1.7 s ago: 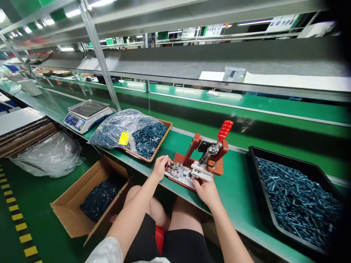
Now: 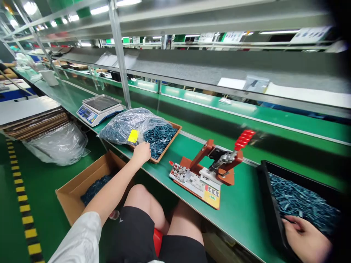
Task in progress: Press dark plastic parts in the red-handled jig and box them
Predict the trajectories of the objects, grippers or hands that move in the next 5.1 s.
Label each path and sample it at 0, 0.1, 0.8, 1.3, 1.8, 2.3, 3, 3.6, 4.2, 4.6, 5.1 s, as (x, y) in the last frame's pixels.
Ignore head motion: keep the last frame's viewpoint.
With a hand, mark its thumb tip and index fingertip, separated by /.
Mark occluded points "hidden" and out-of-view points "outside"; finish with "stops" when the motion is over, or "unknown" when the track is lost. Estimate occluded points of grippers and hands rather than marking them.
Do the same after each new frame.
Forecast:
large red press lever: (244, 140) (244, 140) (244, 140) (244, 140) (244, 140) (244, 140) (244, 140) (244, 140) (244, 140) (244, 140) (245, 169)
dark plastic clip part: hidden hidden hidden (177, 158) (192, 171) (193, 179) (194, 181) (194, 181) (196, 181) (197, 181) hidden
dark plastic pin part: hidden hidden (304, 219) (273, 213) (224, 198) (219, 193) (205, 187) hidden hidden hidden hidden
left hand: (150, 149)/(150, 148) (151, 149)/(150, 149) (149, 145)/(148, 142) (179, 161)/(179, 156) (194, 172)/(195, 175) (195, 176)/(194, 179) (195, 185)/(195, 180) (197, 185)/(197, 182) (203, 171)/(199, 158) (214, 136)/(214, 127) (259, 171)/(253, 169)

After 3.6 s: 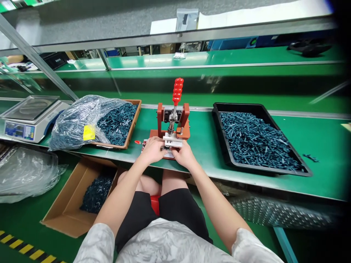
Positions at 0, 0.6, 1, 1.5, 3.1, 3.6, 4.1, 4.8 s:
large red press lever: (178, 90) (178, 90) (178, 90) (181, 125) (177, 92) stops
dark plastic clip part: (165, 150) (166, 149) (167, 149) hidden (105, 185) hidden hidden hidden
dark plastic clip part: hidden hidden hidden hidden hidden hidden (120, 139) (155, 143)
left hand: (166, 152)/(167, 149) (166, 138)/(161, 128) (154, 103)/(155, 93) (187, 123)/(187, 122) (105, 184)/(107, 185) (123, 144)/(124, 140) (121, 139)/(122, 137) (154, 144)/(153, 144)
right hand: (172, 147)/(168, 143) (174, 148)/(171, 145) (172, 147)/(169, 145) (175, 149)/(170, 146) (206, 160)/(202, 154) unknown

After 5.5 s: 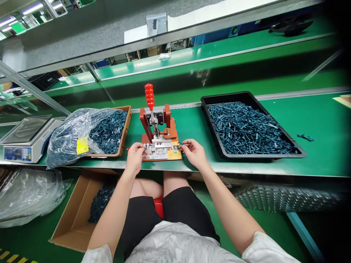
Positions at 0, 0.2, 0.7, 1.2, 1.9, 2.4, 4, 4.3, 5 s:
large red press lever: (149, 96) (149, 96) (149, 96) (149, 96) (149, 96) (149, 96) (149, 96) (155, 139) (149, 98)
small red toggle clamp handle: (128, 149) (128, 149) (128, 149) (128, 149) (128, 149) (128, 149) hidden hidden (142, 147)
dark plastic clip part: (145, 148) (148, 147) (153, 146) (160, 148) (157, 150) (157, 150) hidden hidden hidden
dark plastic pin part: (180, 145) (179, 146) (179, 146) (180, 146) (165, 150) (164, 151) hidden hidden hidden
left hand: (144, 148)/(142, 146) (148, 148)/(148, 144) (152, 146)/(155, 147) (155, 148)/(157, 148) (158, 154)/(158, 151) (159, 154)/(159, 151) (149, 105)/(145, 87) (165, 138)/(164, 135) (145, 146)/(145, 148)
right hand: (181, 145)/(182, 144) (181, 145)/(180, 145) (181, 146)/(180, 145) (181, 145)/(179, 145) (163, 148)/(159, 145) (162, 148)/(159, 145) (165, 149)/(162, 147) unknown

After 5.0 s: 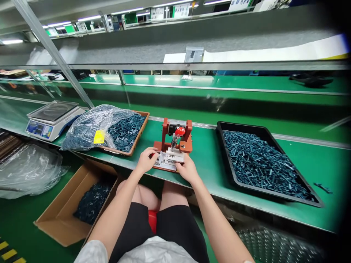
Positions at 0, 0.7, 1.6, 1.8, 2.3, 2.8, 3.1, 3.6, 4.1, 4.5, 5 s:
small red toggle clamp handle: (154, 152) (142, 151) stops
dark plastic clip part: hidden hidden (120, 149) (130, 140) (132, 139) (135, 138) (157, 154) (165, 154) (168, 158) stops
dark plastic pin part: hidden hidden hidden hidden (253, 168) (235, 159) (200, 162) (194, 164) (192, 163) (185, 161) (181, 161)
left hand: (158, 151)/(157, 153) (145, 162)/(141, 156) (124, 150)/(125, 145) (132, 141)/(131, 140) (128, 139)/(128, 140) (133, 142)/(134, 136) (158, 156)/(154, 154) (164, 155)/(166, 156) (166, 157)/(166, 158) (168, 158)/(168, 158) (170, 162)/(169, 159)
right hand: (176, 161)/(171, 157) (178, 160)/(174, 158) (236, 169)/(239, 171) (242, 168)/(243, 170) (253, 164)/(254, 167) (235, 159)/(235, 158) (201, 161)/(199, 160) (196, 164)/(193, 162) (194, 164)/(193, 165) (182, 160)/(185, 162) (179, 159)/(181, 162)

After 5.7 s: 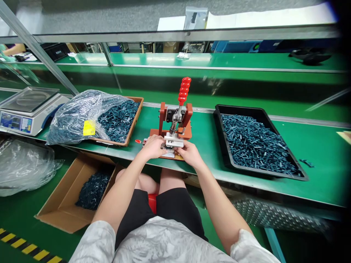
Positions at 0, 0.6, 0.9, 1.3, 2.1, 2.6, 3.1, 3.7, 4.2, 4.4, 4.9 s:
large red press lever: (184, 90) (184, 90) (184, 90) (184, 90) (184, 90) (188, 121) (184, 85) (184, 90) stops
dark plastic clip part: (166, 148) (164, 147) (164, 148) (166, 148) (168, 148) (168, 148) (168, 148) (168, 148) (158, 177) hidden hidden
left hand: (167, 152)/(166, 146) (167, 151)/(166, 146) (167, 151)/(166, 146) (162, 149)/(163, 143) (149, 122)/(153, 116) (204, 121)/(203, 110) (179, 96)/(181, 82) (139, 133)/(139, 143) (157, 175)/(160, 172) (129, 175)/(131, 176) (115, 142)/(116, 140)
right hand: (173, 147)/(172, 146) (169, 146)/(167, 143) (170, 146)/(167, 142) (171, 146)/(167, 143) (174, 147)/(171, 143) (174, 148)/(169, 144) (175, 147)/(171, 144) (171, 146)/(168, 142) (163, 178)/(156, 176) (193, 166)/(189, 159) (232, 152)/(234, 153)

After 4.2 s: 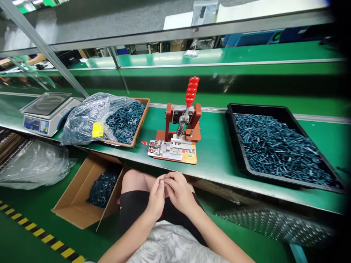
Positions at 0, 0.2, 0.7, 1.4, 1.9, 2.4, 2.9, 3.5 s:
dark plastic clip part: hidden hidden hidden (122, 133) (144, 139) (169, 146) (173, 148) (174, 150)
dark plastic pin part: hidden hidden hidden (248, 153) (264, 150) (206, 156) (195, 153) (181, 152)
left hand: (163, 179)/(166, 175) (135, 177)/(137, 178) (121, 144)/(123, 142) (120, 133)/(123, 132) (142, 141)/(144, 137) (168, 147)/(169, 148) (170, 147)/(171, 147) (175, 153)/(174, 148)
right hand: (169, 182)/(162, 180) (202, 170)/(198, 163) (247, 156)/(249, 157) (249, 155)/(245, 155) (258, 151)/(255, 149) (205, 156)/(204, 157) (197, 155)/(193, 153) (180, 149)/(176, 145)

